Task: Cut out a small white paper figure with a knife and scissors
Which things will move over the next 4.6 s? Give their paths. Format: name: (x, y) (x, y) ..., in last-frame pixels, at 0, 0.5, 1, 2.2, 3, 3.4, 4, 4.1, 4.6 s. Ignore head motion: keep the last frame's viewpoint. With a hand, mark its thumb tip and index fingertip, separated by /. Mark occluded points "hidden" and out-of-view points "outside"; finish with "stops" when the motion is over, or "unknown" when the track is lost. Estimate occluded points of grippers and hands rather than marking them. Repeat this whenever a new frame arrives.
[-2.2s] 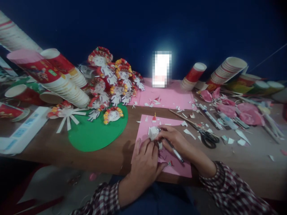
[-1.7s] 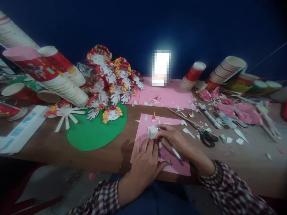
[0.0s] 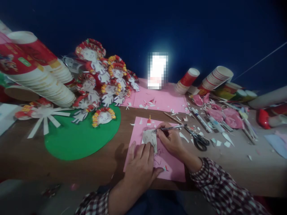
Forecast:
black and silver pen: (171, 128) (168, 129) (163, 130) stops
right hand: (158, 130)/(157, 131) (155, 131)/(154, 132) (151, 133)/(150, 134) (151, 132)/(151, 134) (153, 130)/(152, 131) (153, 130)/(153, 132) (152, 131)/(151, 133) stops

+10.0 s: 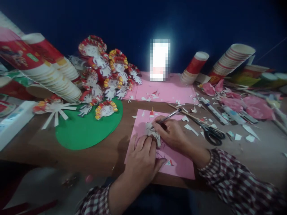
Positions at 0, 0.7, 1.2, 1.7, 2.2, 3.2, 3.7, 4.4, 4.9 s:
black and silver pen: (167, 118) (165, 120) (164, 120) (164, 120) (165, 119) (164, 121) (163, 123) stops
right hand: (154, 123)/(154, 129) (153, 124)/(154, 131) (153, 124)/(154, 131) (153, 125)/(154, 132) (153, 124)/(153, 130) (152, 127)/(152, 132) (152, 128)/(152, 133) stops

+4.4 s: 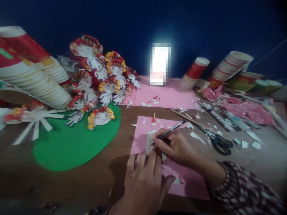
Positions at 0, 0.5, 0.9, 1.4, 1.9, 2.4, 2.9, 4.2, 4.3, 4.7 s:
black and silver pen: (169, 132) (169, 134) (170, 134) (171, 130) (182, 122) (171, 134) (170, 135) stops
right hand: (156, 140)/(155, 144) (155, 141)/(154, 144) (155, 142)/(154, 144) (157, 137)/(157, 141) (166, 127)/(162, 126) (155, 143)/(155, 144) (155, 142)/(156, 146) stops

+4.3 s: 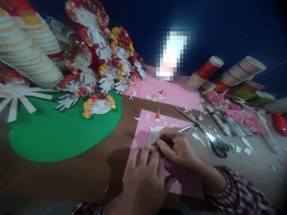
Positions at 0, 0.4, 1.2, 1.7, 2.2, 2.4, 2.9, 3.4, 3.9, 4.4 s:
black and silver pen: (175, 134) (175, 134) (174, 135) (174, 135) (174, 135) (174, 135) (181, 127) (182, 129) (179, 130) (178, 130)
right hand: (158, 141)/(158, 144) (159, 141)/(159, 144) (158, 141)/(157, 144) (157, 141)/(158, 144) (157, 141)/(156, 143) (157, 141)/(156, 143) (165, 132)/(165, 134) (162, 133)/(162, 134) (160, 134)/(160, 135) (160, 133)/(160, 135)

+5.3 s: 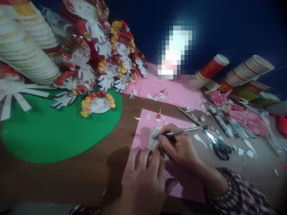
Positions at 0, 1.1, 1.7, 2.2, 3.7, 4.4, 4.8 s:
right hand: (160, 135)/(160, 137) (160, 137)/(160, 139) (159, 138)/(159, 140) (160, 140)/(159, 141) (159, 141)/(159, 144) stops

